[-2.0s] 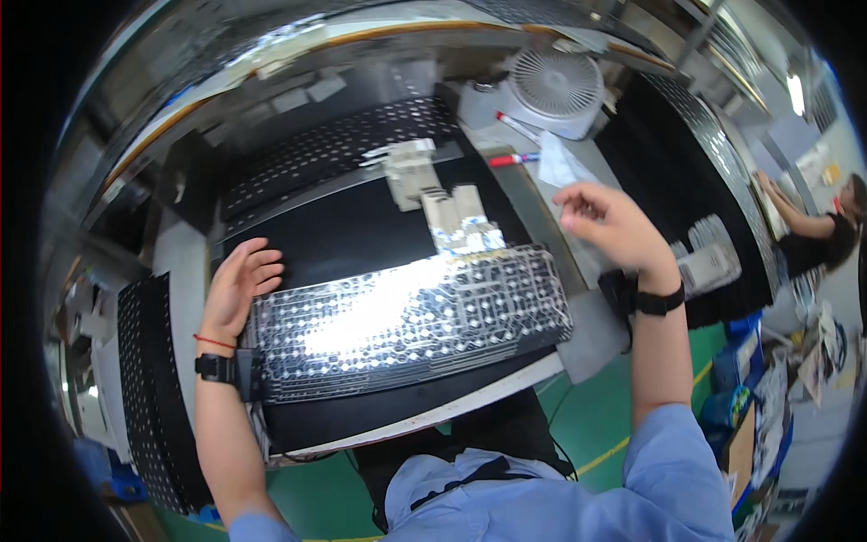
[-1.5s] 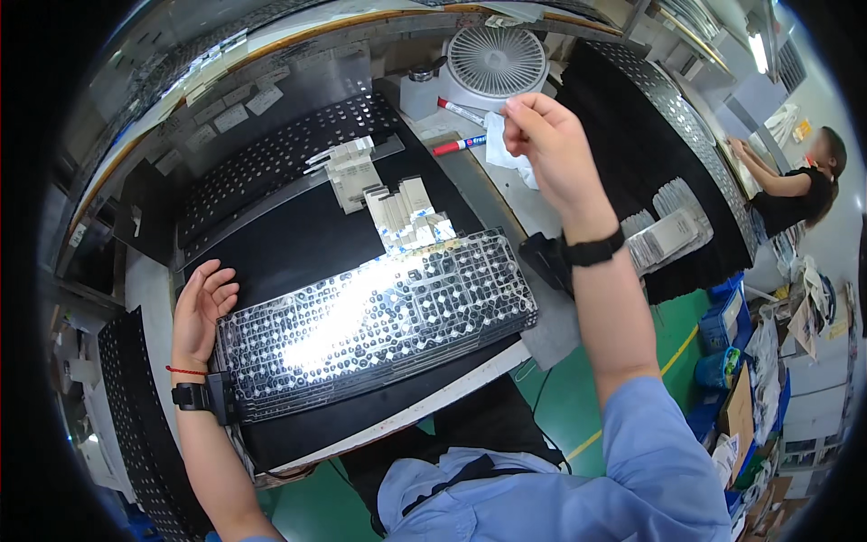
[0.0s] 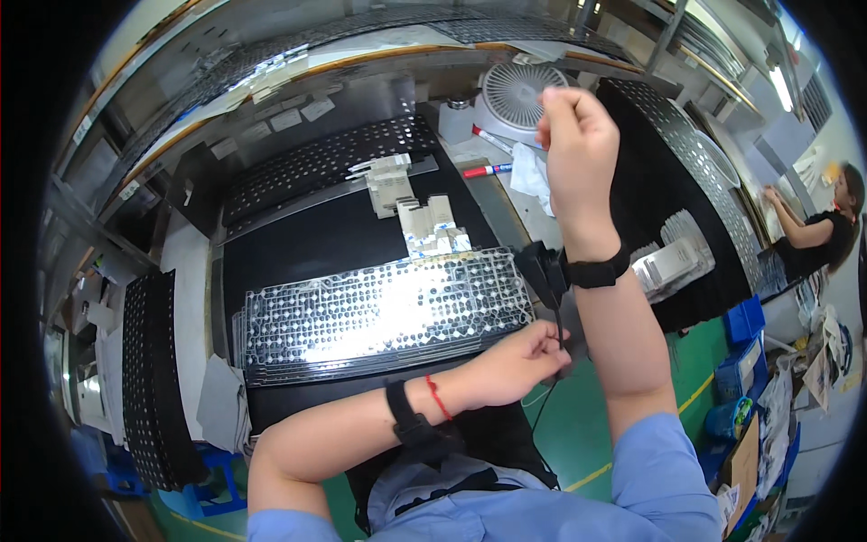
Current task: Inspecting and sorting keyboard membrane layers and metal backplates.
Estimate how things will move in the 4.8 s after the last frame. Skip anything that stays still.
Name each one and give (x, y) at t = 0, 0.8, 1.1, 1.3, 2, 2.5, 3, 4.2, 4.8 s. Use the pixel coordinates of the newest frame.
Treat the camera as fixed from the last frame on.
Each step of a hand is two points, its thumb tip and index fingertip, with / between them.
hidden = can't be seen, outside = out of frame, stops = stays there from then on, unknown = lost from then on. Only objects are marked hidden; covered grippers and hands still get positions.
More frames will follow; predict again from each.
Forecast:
keyboard membrane sheet with black backing: (390, 309) (390, 309) (390, 309) (388, 316) (386, 301) (388, 296) (381, 295) (361, 252) (363, 235)
left hand: (563, 352)/(565, 343) (197, 215)/(210, 207) (212, 238)/(221, 235) (223, 241)/(234, 238) (217, 249)/(208, 231) (280, 248)/(281, 231) (206, 236)/(211, 232) (234, 249)/(238, 250) (229, 245)/(235, 255)
right hand: (544, 95)/(536, 108) (484, 206)/(489, 208) (483, 266)/(488, 247) (487, 266)/(491, 247) (484, 233)/(480, 221) (484, 231)/(482, 219) (485, 227)/(483, 214) (502, 196)/(496, 192) (506, 189)/(503, 202)

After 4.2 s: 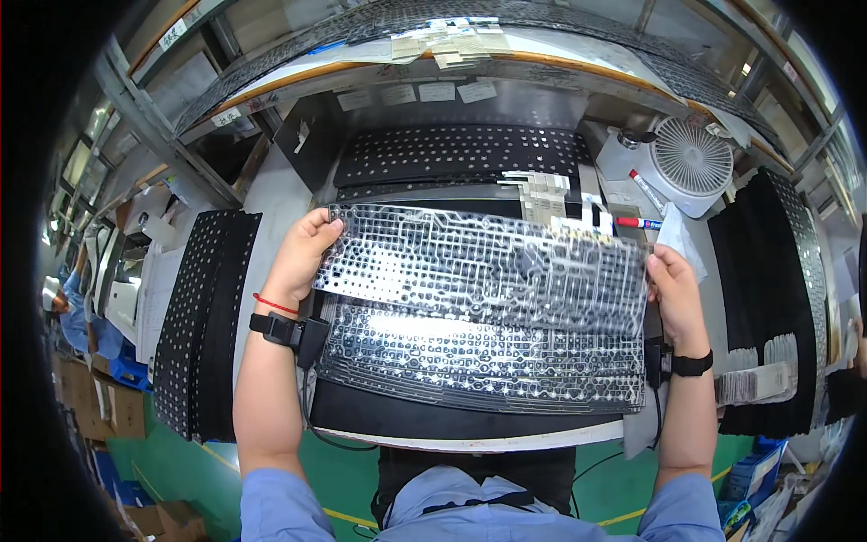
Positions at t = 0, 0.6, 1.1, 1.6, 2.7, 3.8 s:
keyboard membrane sheet with black backing: (485, 264) (493, 249) (494, 248) (498, 231) (464, 149) (464, 149)
keyboard membrane sheet with black backing: (481, 352) (481, 352) (481, 352) (481, 352) (494, 334) (500, 244)
left hand: (341, 220)/(346, 223) (336, 214)/(341, 227) (334, 214)/(339, 227) (308, 203)/(322, 217) (313, 205)/(328, 198) (336, 218)/(343, 223)
right hand: (648, 258)/(641, 249) (654, 253)/(647, 264) (653, 253)/(647, 263) (678, 250)/(666, 256) (621, 303)/(619, 281) (653, 259)/(645, 268)

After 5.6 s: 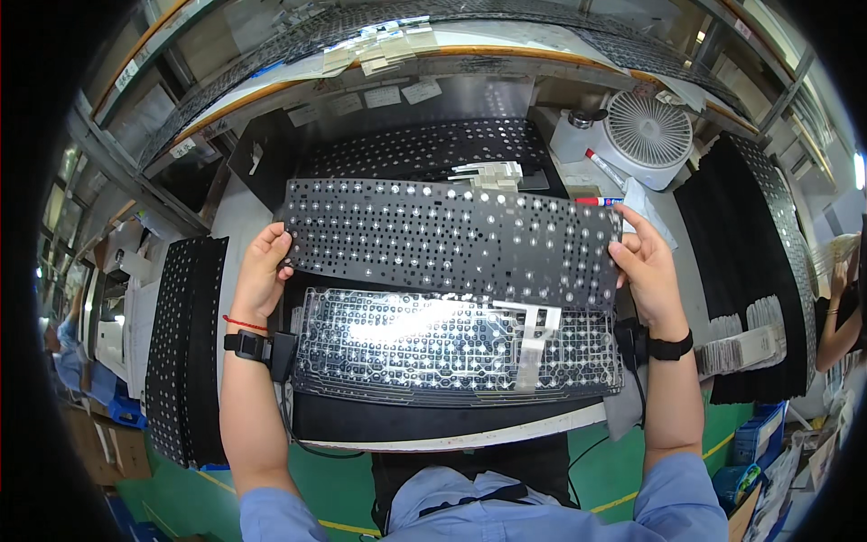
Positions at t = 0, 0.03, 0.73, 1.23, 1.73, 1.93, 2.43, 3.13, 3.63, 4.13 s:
keyboard membrane sheet with black backing: (452, 241) (453, 236) (458, 254) (459, 258) (468, 270) (467, 266) (470, 276) (466, 272) (468, 247) (460, 248)
left hand: (286, 233)/(292, 229) (285, 233)/(291, 229) (290, 241)/(285, 239) (284, 244)/(287, 235) (293, 219)/(307, 200) (443, 290)/(453, 258) (474, 325)/(482, 278) (490, 470)/(490, 457) (298, 227)/(315, 232) (307, 227)/(310, 237)
right hand: (612, 245)/(610, 212) (612, 245)/(610, 213) (628, 251)/(620, 252) (626, 246)/(614, 238) (596, 253)/(595, 230) (595, 253)/(592, 236) (590, 255)/(584, 236) (596, 249)/(592, 231) (614, 238)/(609, 220) (619, 233)/(611, 237)

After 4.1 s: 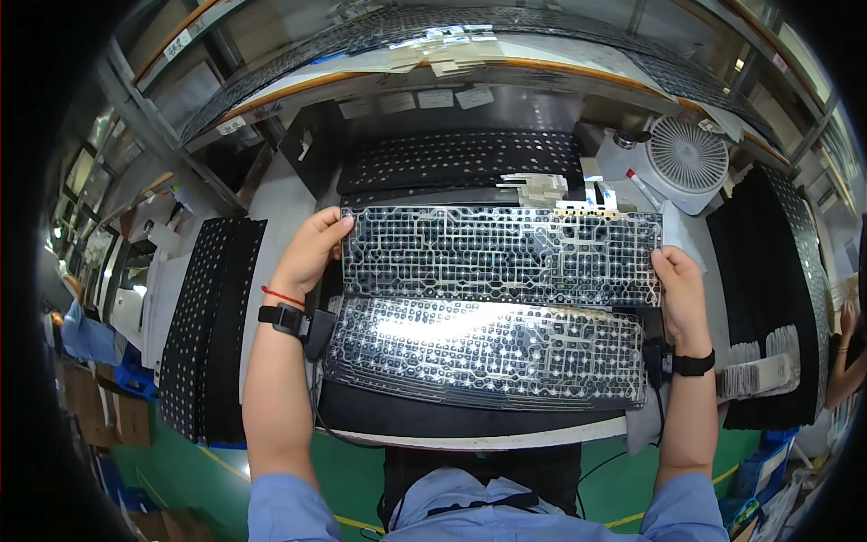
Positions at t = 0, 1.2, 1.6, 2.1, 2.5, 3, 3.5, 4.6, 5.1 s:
keyboard membrane sheet with black backing: (501, 255) (466, 156) (466, 156) (466, 156) (466, 156) (466, 156) (466, 156) hidden hidden
keyboard membrane sheet with black backing: (485, 347) (485, 347) (494, 299) (487, 270) (494, 237) (499, 248) (491, 236) (467, 157) (467, 157)
keyboard membrane sheet with black backing: hidden hidden hidden (491, 348) (491, 348) (491, 348) (491, 348) (496, 294) (497, 283)
left hand: (352, 218)/(355, 228) (318, 201)/(330, 194) (334, 206)/(352, 207) (345, 216)/(355, 219) (336, 210)/(343, 216) (327, 205)/(337, 207) (332, 212)/(339, 207) (358, 238)/(367, 221) (355, 233)/(366, 225)
right hand: (654, 254)/(647, 257) (613, 324)/(618, 286) (622, 292)/(625, 287) (639, 260)/(633, 264) (648, 252)/(641, 262) (659, 252)/(654, 248) (649, 261)/(651, 234) (629, 279)/(627, 276) (632, 271)/(630, 273)

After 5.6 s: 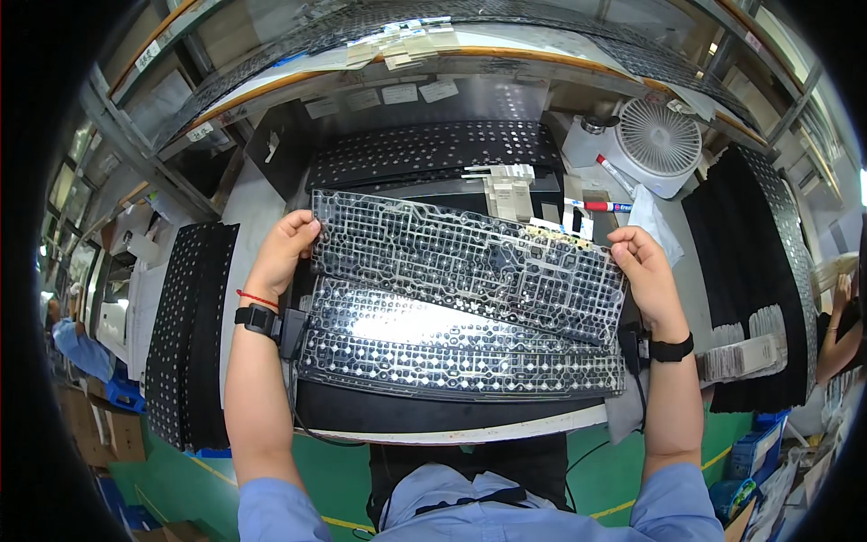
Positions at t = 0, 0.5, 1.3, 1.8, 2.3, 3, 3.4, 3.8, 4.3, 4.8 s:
keyboard membrane sheet with black backing: (467, 264) (466, 225) (471, 241) (431, 149) (431, 149) (431, 149) (431, 149) (431, 149) hidden hidden
keyboard membrane sheet with black backing: (458, 332) (458, 332) (458, 332) (465, 305) (473, 257) (472, 210) (465, 256) (471, 256) (431, 150) (431, 150)
left hand: (316, 224)/(321, 225) (305, 213)/(312, 217) (318, 223)/(323, 220) (289, 203)/(303, 196) (323, 229)/(336, 230) (311, 219)/(316, 218) (312, 224)/(321, 213) (322, 224)/(335, 224) (284, 201)/(296, 193) (295, 207)/(310, 203)
right hand: (612, 247)/(607, 240) (619, 240)/(613, 248) (617, 245)/(620, 218) (599, 262)/(597, 246) (607, 252)/(605, 255) (627, 237)/(621, 242) (620, 248)/(618, 227) (616, 252)/(618, 217) (604, 264)/(605, 236) (585, 307)/(582, 277)

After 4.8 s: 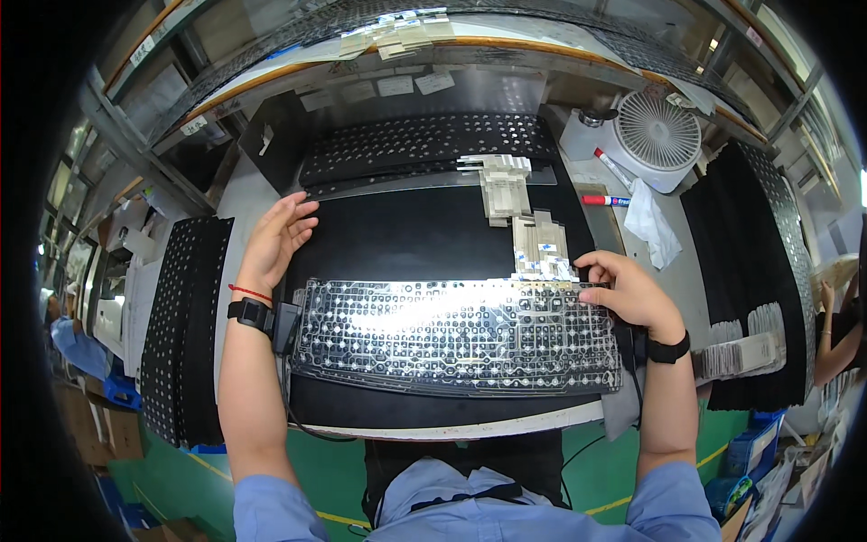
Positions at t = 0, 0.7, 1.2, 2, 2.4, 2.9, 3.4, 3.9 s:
keyboard membrane sheet with black backing: (458, 329) (459, 252) (463, 213) (461, 230) (427, 143) stops
keyboard membrane sheet with black backing: hidden (456, 337) (456, 337) (456, 337) (456, 337) (462, 322) (456, 263) (456, 231)
left hand: (289, 201)/(305, 196) (312, 216)/(318, 217) (297, 208)/(302, 216) (306, 208)/(310, 209) (274, 195)/(285, 188) (289, 199)/(305, 197) (314, 216)/(320, 222) (302, 204)/(310, 213)
right hand: (582, 302)/(578, 272) (608, 243)/(604, 241) (625, 230)/(619, 242) (609, 248)/(608, 230) (587, 294)/(588, 264) (591, 285)/(594, 277) (604, 249)/(603, 252) (616, 234)/(611, 243)

